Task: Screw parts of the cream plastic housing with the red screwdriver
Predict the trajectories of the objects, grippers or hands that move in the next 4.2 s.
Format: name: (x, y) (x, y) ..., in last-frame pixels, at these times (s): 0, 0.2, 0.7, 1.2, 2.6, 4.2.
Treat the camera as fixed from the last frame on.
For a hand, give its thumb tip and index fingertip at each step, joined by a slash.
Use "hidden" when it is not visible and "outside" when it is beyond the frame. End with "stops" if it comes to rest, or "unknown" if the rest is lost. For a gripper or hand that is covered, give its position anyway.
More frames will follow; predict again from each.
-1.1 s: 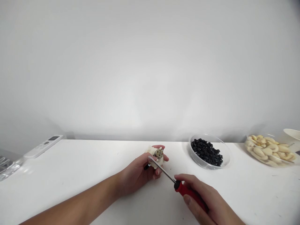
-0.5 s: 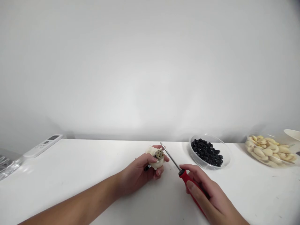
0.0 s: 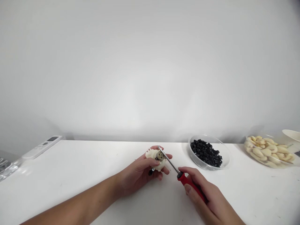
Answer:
red-handled screwdriver: (183, 179) (184, 180) (187, 177) (188, 176) (183, 185) (180, 203)
right hand: (185, 185)/(178, 171) (186, 187)/(178, 172) (189, 181)/(180, 169) (190, 180)/(182, 169) (189, 184)/(181, 171) (182, 209)/(174, 190)

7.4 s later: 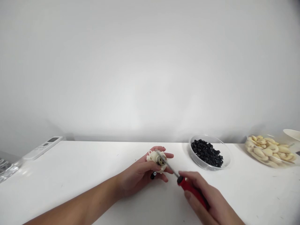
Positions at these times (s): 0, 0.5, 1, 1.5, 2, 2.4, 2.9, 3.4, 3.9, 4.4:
cream plastic housing with motor: (157, 160) (158, 160) (157, 160) (158, 160) (158, 160) (157, 160) (156, 159) (156, 156) (154, 161) (153, 153)
red-handled screwdriver: (184, 183) (185, 189) (182, 186) (186, 178) (186, 178) (183, 186) (184, 184) (184, 182) (189, 170) (185, 166)
left hand: (162, 168)/(165, 152) (161, 168)/(166, 152) (161, 168)/(165, 151) (162, 168)/(166, 152) (161, 168)/(165, 152) (161, 168)/(165, 151) (156, 155)/(163, 151) (151, 145)/(164, 149) (151, 145)/(167, 153) (151, 139)/(165, 148)
right hand: (187, 193)/(178, 177) (187, 189)/(179, 175) (187, 189)/(179, 177) (190, 186)/(179, 175) (190, 182)/(180, 174) (188, 188)/(179, 178) unknown

